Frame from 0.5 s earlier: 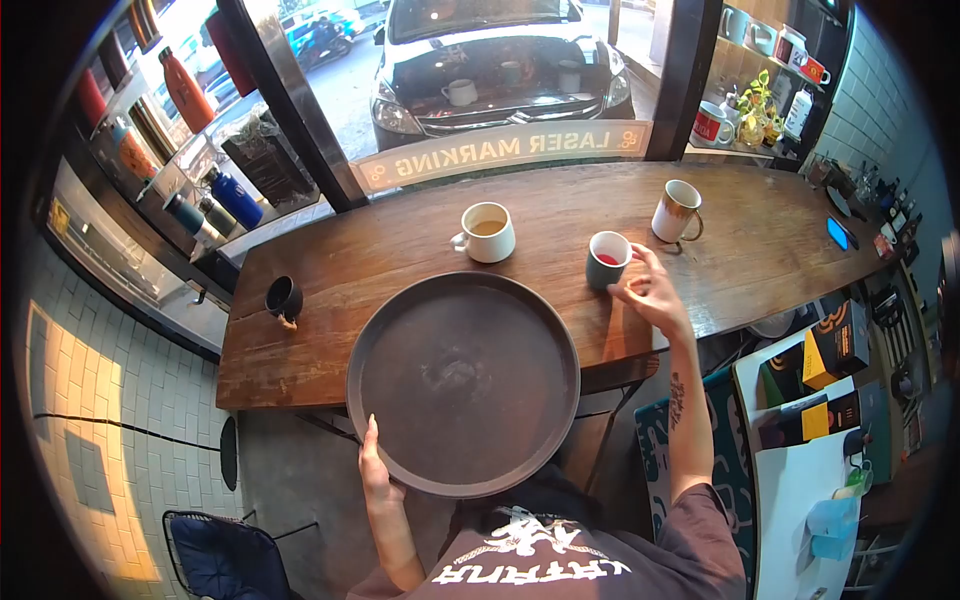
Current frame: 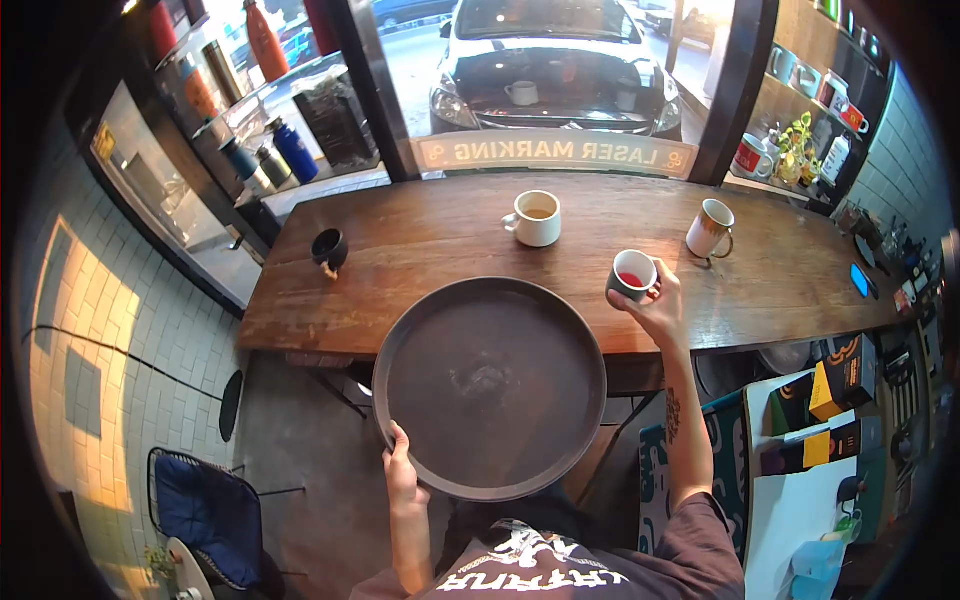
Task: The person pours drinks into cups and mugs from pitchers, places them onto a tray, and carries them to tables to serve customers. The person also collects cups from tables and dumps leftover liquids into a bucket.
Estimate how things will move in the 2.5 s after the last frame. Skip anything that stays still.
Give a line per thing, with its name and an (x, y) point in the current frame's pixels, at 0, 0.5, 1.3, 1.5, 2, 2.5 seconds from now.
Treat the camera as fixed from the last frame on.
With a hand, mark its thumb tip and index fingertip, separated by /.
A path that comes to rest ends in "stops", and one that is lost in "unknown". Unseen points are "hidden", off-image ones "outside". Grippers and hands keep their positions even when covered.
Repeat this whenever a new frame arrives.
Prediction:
round dark brown serving tray: (489, 388) (398, 477) (302, 492) (321, 491) (369, 491) (367, 493)
dark green cup with white interior: (631, 277) (404, 464) (290, 441) (320, 413) (380, 381) (385, 367)
left hand: (393, 424)/(406, 420) (327, 506)/(345, 501) (281, 526)/(300, 532) (299, 525)/(316, 536) (343, 521)/(359, 535) (341, 523)/(359, 538)
right hand: (612, 293)/(630, 265) (394, 487)/(394, 441) (289, 455)/(286, 430) (316, 425)/(320, 407) (374, 387)/(384, 378) (386, 370)/(379, 359)

